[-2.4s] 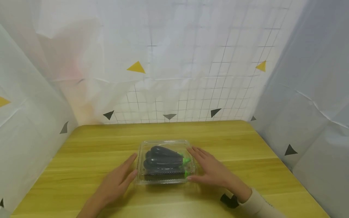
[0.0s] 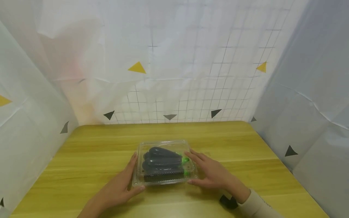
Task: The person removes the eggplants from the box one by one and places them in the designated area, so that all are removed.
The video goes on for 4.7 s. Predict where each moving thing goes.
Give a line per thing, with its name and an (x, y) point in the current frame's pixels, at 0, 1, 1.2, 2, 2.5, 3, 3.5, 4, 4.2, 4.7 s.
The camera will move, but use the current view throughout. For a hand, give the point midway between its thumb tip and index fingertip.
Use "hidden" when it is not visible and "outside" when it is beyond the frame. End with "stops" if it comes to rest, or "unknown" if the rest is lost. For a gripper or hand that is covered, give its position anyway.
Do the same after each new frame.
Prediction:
dark purple eggplant: (165, 162) (163, 158) (163, 158) (161, 156) (161, 156) (160, 162) (162, 163) (164, 166) stops
right hand: (190, 167) (190, 165) (191, 164) (193, 159) (192, 159) (193, 158) (193, 159) (196, 159) (196, 159) (196, 155)

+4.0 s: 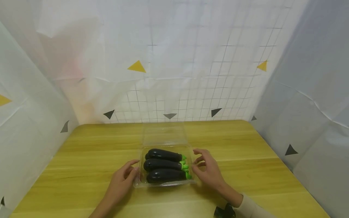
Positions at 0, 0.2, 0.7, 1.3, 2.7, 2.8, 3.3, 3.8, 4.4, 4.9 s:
dark purple eggplant: (166, 154) (166, 154) (166, 154) (166, 154) (166, 155) (166, 155) (166, 154) (167, 152) (170, 147) (175, 142)
right hand: (196, 158) (197, 158) (196, 155) (181, 155) (174, 157) (174, 157) (174, 157) (175, 154) (178, 149) (184, 143)

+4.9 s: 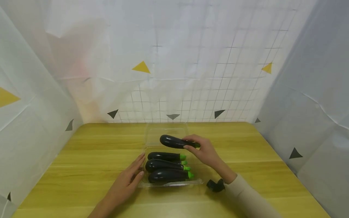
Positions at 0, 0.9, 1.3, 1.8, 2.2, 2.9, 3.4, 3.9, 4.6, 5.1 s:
dark purple eggplant: (178, 142) (188, 135) (191, 132) (193, 129) (195, 130) (198, 129) (199, 129) (201, 129) (203, 129) (203, 130)
right hand: (187, 144) (197, 136) (199, 133) (202, 130) (203, 130) (207, 129) (207, 129) (209, 128) stops

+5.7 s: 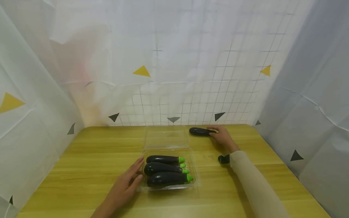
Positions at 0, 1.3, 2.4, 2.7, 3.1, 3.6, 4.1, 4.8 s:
right hand: (212, 130) (203, 127) (187, 138) (181, 144) (177, 152) (171, 162) (170, 165) (169, 164)

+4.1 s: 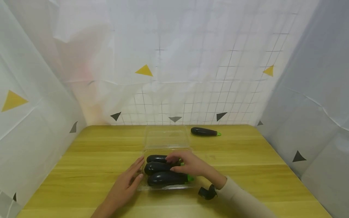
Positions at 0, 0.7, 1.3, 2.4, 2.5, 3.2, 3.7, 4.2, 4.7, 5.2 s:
dark purple eggplant: (165, 167) (165, 166) (166, 164) (172, 156) (173, 155) (180, 152) (183, 149) (186, 147) (190, 144) (194, 142)
right hand: (172, 165) (171, 164) (172, 161) (180, 154) (181, 153) (188, 151) (192, 148) (195, 147) (198, 144) (202, 141)

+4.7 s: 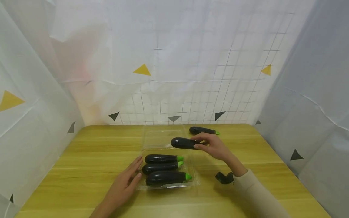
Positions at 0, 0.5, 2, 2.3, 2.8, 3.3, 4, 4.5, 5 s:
dark purple eggplant: (189, 144) (193, 141) (202, 134) (203, 135) (203, 136) stops
right hand: (196, 143) (201, 141) (210, 134) (210, 134) (210, 135) stops

